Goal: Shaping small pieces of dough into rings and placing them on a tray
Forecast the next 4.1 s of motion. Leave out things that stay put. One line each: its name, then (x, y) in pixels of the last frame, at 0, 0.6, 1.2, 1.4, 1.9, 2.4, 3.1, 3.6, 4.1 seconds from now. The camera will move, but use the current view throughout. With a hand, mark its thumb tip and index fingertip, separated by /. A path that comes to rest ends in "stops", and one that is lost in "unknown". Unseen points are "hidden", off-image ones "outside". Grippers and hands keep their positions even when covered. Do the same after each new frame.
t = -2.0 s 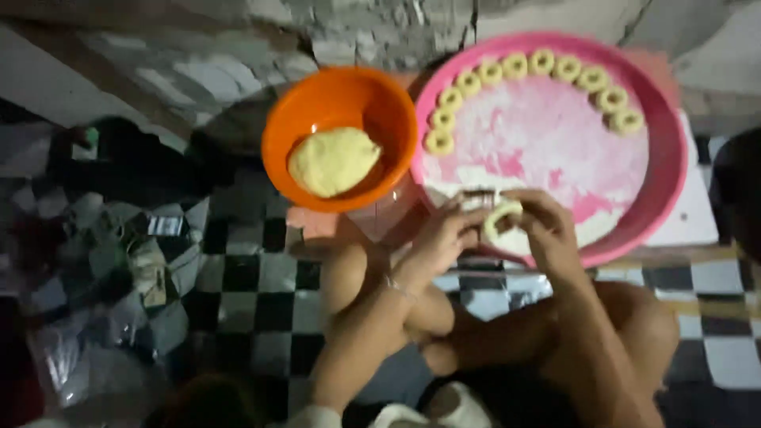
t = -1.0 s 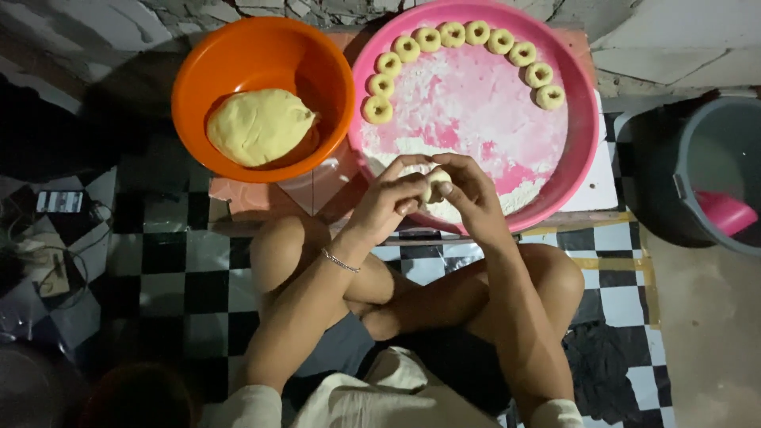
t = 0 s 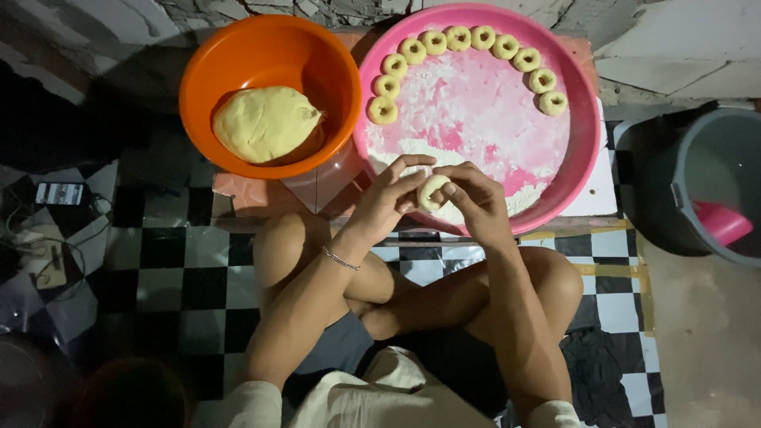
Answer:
left hand: (425, 173)/(435, 157) (424, 173)/(431, 150) (420, 188)/(433, 146) (422, 192)/(435, 148) (427, 195)/(436, 147) (428, 181)/(438, 153) (424, 176)/(433, 157) (421, 175)/(430, 155) (415, 178)/(427, 151)

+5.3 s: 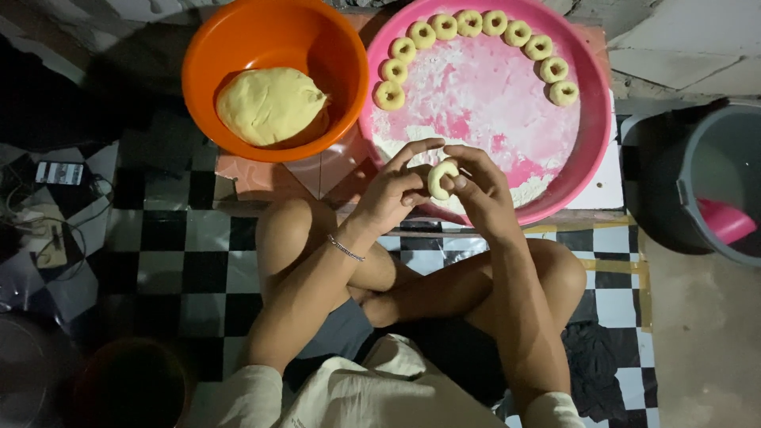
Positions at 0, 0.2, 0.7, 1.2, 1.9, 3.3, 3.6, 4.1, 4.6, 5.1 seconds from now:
left hand: (428, 184)/(441, 137) (425, 179)/(440, 139) (424, 175)/(439, 144) (430, 170)/(444, 145) (425, 163)/(439, 150) (427, 167)/(441, 148) (430, 169)/(441, 151) (428, 186)/(438, 144) (422, 182)/(435, 141) (415, 174)/(434, 141)

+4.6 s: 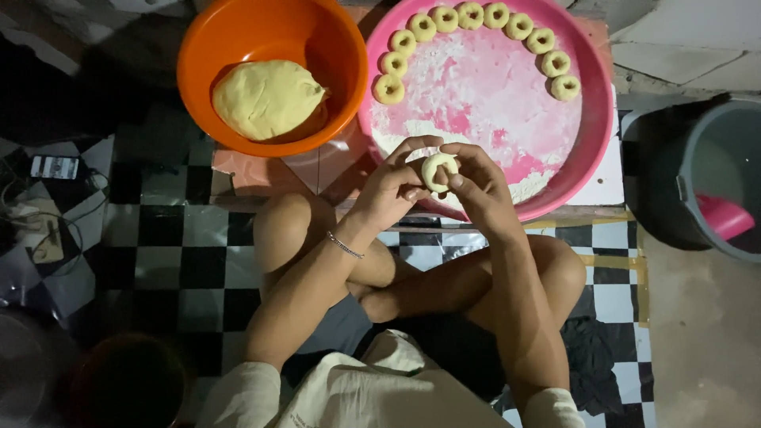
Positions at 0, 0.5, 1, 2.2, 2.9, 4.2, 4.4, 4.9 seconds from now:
left hand: (423, 178)/(437, 137) (416, 170)/(436, 137) (421, 173)/(435, 136) (425, 159)/(433, 140) (428, 157)/(441, 141) (441, 170)/(432, 144) (442, 170)/(434, 155) (430, 158)/(432, 154)

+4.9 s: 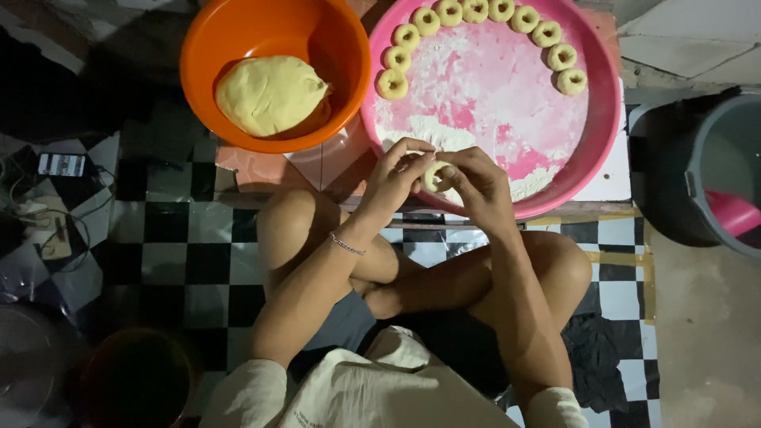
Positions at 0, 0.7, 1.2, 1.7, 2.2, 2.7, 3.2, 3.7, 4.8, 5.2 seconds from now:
pale yellow dough ring: (438, 176) (446, 172) (448, 176) (447, 174) (451, 168) (441, 169) (444, 175) stops
left hand: (431, 157)/(433, 153) (427, 165)/(438, 140) (429, 175)/(439, 133) (429, 171)/(438, 134) (428, 165)/(430, 131) (425, 159)/(435, 132) (428, 158)/(437, 140) (432, 162)/(441, 138) (429, 160)/(441, 142) (435, 163)/(445, 142)
right hand: (446, 167)/(440, 157) (457, 165)/(453, 150) (449, 176)/(451, 149) (453, 171)/(453, 152) (459, 167)/(459, 144) (452, 170)/(452, 142) (455, 167)/(451, 154) (455, 171)/(452, 143) (454, 167)/(450, 155) (451, 168)/(443, 155)

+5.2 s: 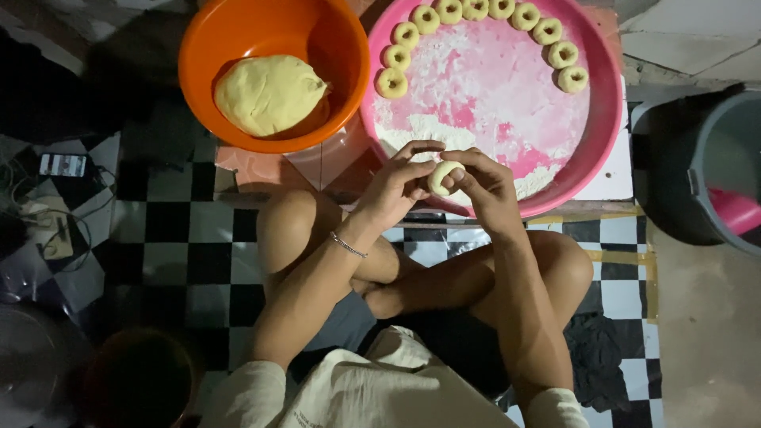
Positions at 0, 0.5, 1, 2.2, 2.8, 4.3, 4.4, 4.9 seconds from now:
left hand: (436, 163)/(445, 142) (434, 161)/(445, 139) (427, 180)/(436, 134) (422, 173)/(437, 135) (419, 163)/(437, 136) (423, 176)/(437, 133) stops
right hand: (451, 169)/(443, 156) (455, 166)/(448, 149) (456, 170)/(448, 148) (458, 169)/(456, 138) (448, 172)/(441, 155) (454, 167)/(448, 147) stops

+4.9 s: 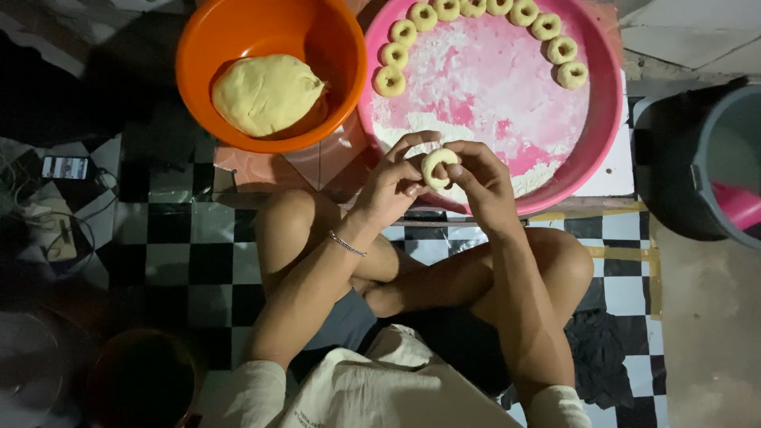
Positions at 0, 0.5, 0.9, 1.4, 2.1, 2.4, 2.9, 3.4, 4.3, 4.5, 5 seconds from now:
left hand: (421, 176)/(436, 135) (425, 176)/(438, 136) (426, 174)/(438, 134) (420, 169)/(438, 138) (437, 162)/(436, 152) (433, 153)/(435, 145) (435, 159)/(439, 154) (432, 159)/(436, 152) (440, 160)/(432, 149) (434, 158)/(429, 150) (424, 148)/(427, 139)

